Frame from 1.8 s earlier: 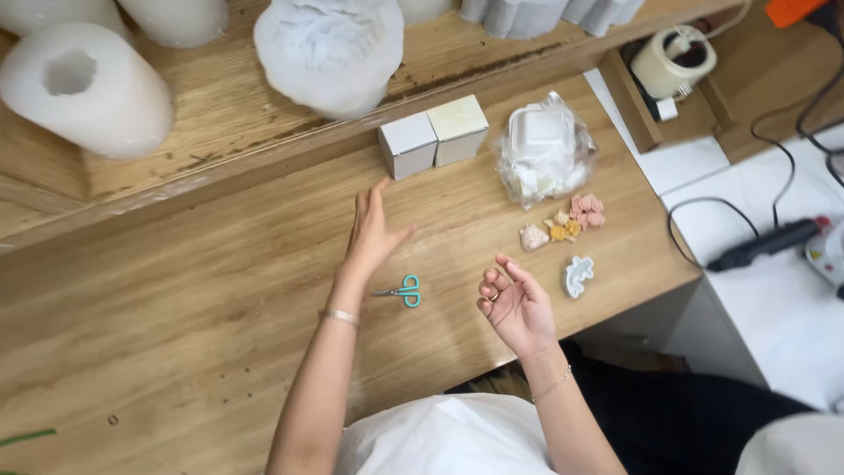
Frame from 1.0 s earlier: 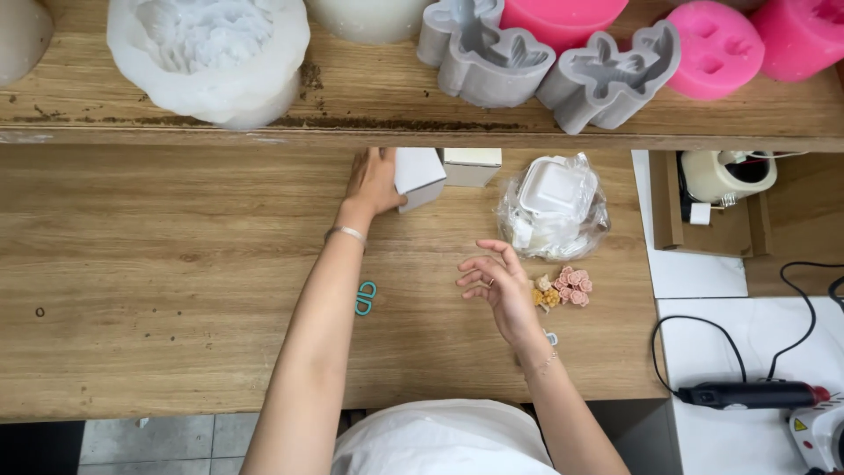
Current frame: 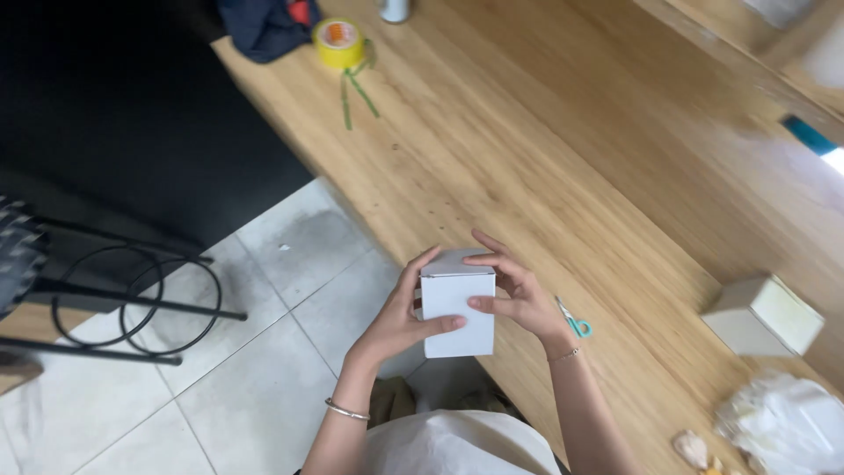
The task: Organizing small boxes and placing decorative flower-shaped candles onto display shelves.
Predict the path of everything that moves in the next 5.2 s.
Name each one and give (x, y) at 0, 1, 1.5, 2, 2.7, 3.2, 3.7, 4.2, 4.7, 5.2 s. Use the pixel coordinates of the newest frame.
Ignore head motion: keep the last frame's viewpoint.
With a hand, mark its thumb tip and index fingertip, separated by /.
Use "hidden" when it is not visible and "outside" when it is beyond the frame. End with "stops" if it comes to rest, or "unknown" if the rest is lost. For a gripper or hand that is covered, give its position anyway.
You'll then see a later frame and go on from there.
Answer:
white cardboard box: (458, 305) outside outside outside outside outside hidden hidden hidden hidden
left hand: (462, 322)/(437, 249) (59, 386)/outside outside outside outside outside unknown
right hand: (473, 300)/(466, 263) (61, 344)/outside outside outside outside outside unknown

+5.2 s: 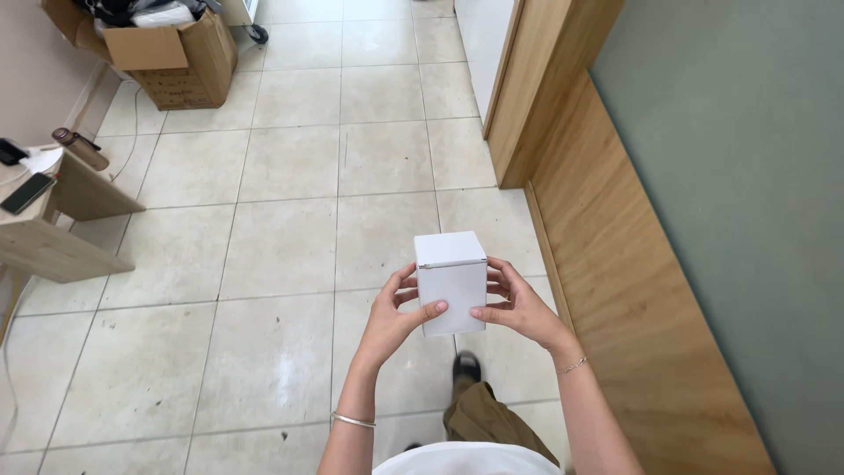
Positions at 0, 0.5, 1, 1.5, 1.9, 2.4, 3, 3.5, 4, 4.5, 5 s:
white cardboard box: (451, 281) (450, 116) (406, 23) outside outside outside outside outside outside outside outside
left hand: (444, 307)/(415, 264) (448, 110)/(423, 100) (398, 3)/(384, 6) outside outside outside outside outside outside outside outside
right hand: (471, 314)/(478, 259) (463, 97)/(461, 69) outside outside outside outside outside outside outside outside outside

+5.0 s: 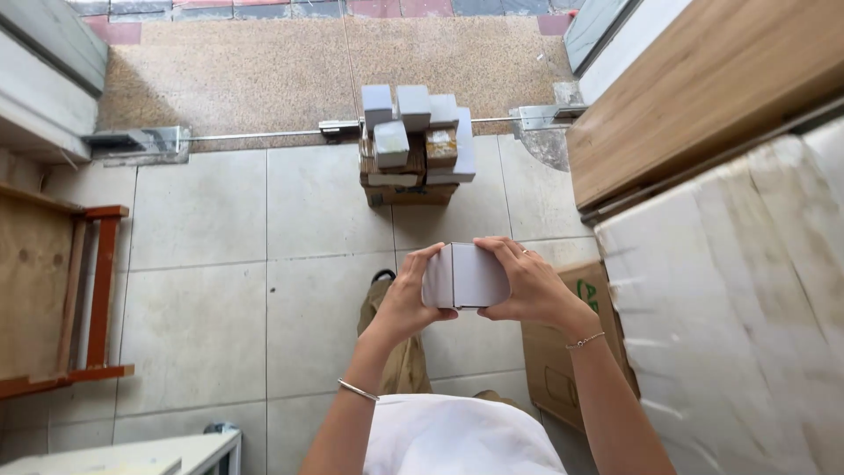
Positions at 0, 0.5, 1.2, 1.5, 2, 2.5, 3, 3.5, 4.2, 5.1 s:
white cardboard box: (464, 274) (449, 142) (425, 142) (416, 143) (414, 145) (415, 148) (415, 148) (415, 148) hidden hidden
left hand: (457, 320)/(441, 243) (403, 169)/(390, 134) (389, 157)/(391, 124) (384, 158)/(390, 128) (380, 156)/(386, 125) (395, 157)/(391, 121) (391, 135)/(381, 132) (302, 225)/(278, 221) outside outside
right hand: (484, 315)/(477, 243) (460, 148)/(457, 107) (434, 146)/(428, 115) (420, 147)/(415, 115) (419, 150)/(414, 118) (420, 147)/(415, 123) (399, 142)/(395, 135) (321, 204)/(309, 200) outside outside

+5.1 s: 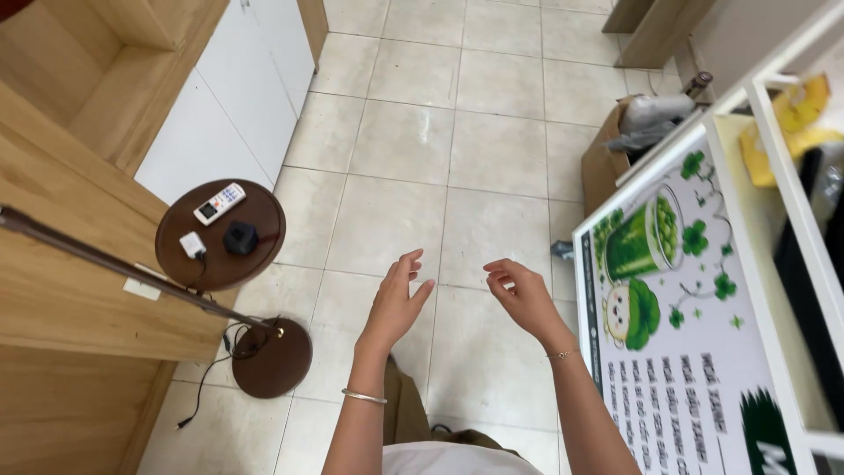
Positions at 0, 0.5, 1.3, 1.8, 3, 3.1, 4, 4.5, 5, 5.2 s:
left hand: (434, 282)/(423, 252) (409, 82)/(405, 68) outside outside outside outside outside outside outside outside
right hand: (489, 279)/(484, 271) (452, 85)/(451, 84) outside outside outside outside outside outside outside outside

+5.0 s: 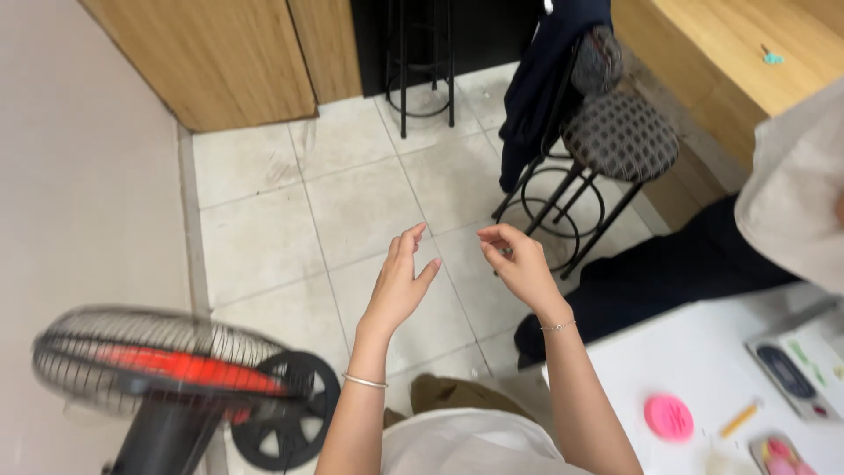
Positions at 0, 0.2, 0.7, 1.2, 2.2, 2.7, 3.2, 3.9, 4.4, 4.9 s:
left hand: (439, 260)/(422, 223) (435, 180)/(421, 149) (438, 23)/(437, 5) outside outside outside outside (832, 127)/(833, 128) outside outside
right hand: (485, 242)/(480, 231) (478, 166)/(474, 158) (473, 33)/(473, 27) outside outside outside outside outside outside outside

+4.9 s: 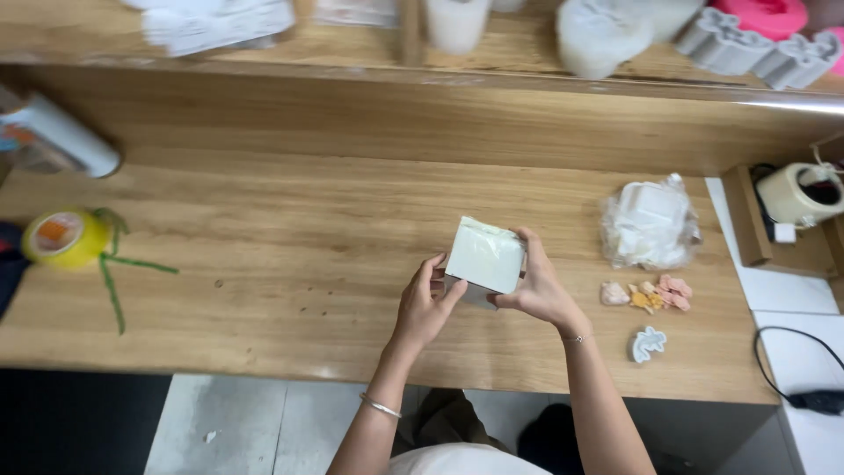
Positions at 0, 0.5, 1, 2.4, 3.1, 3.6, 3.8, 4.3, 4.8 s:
cream-topped cardboard box: (484, 261) (201, 435) outside hidden hidden hidden hidden hidden hidden
left hand: (464, 282)/(445, 255) outside/(150, 437) outside unknown
right hand: (490, 301)/(513, 228) outside/(181, 404) outside unknown

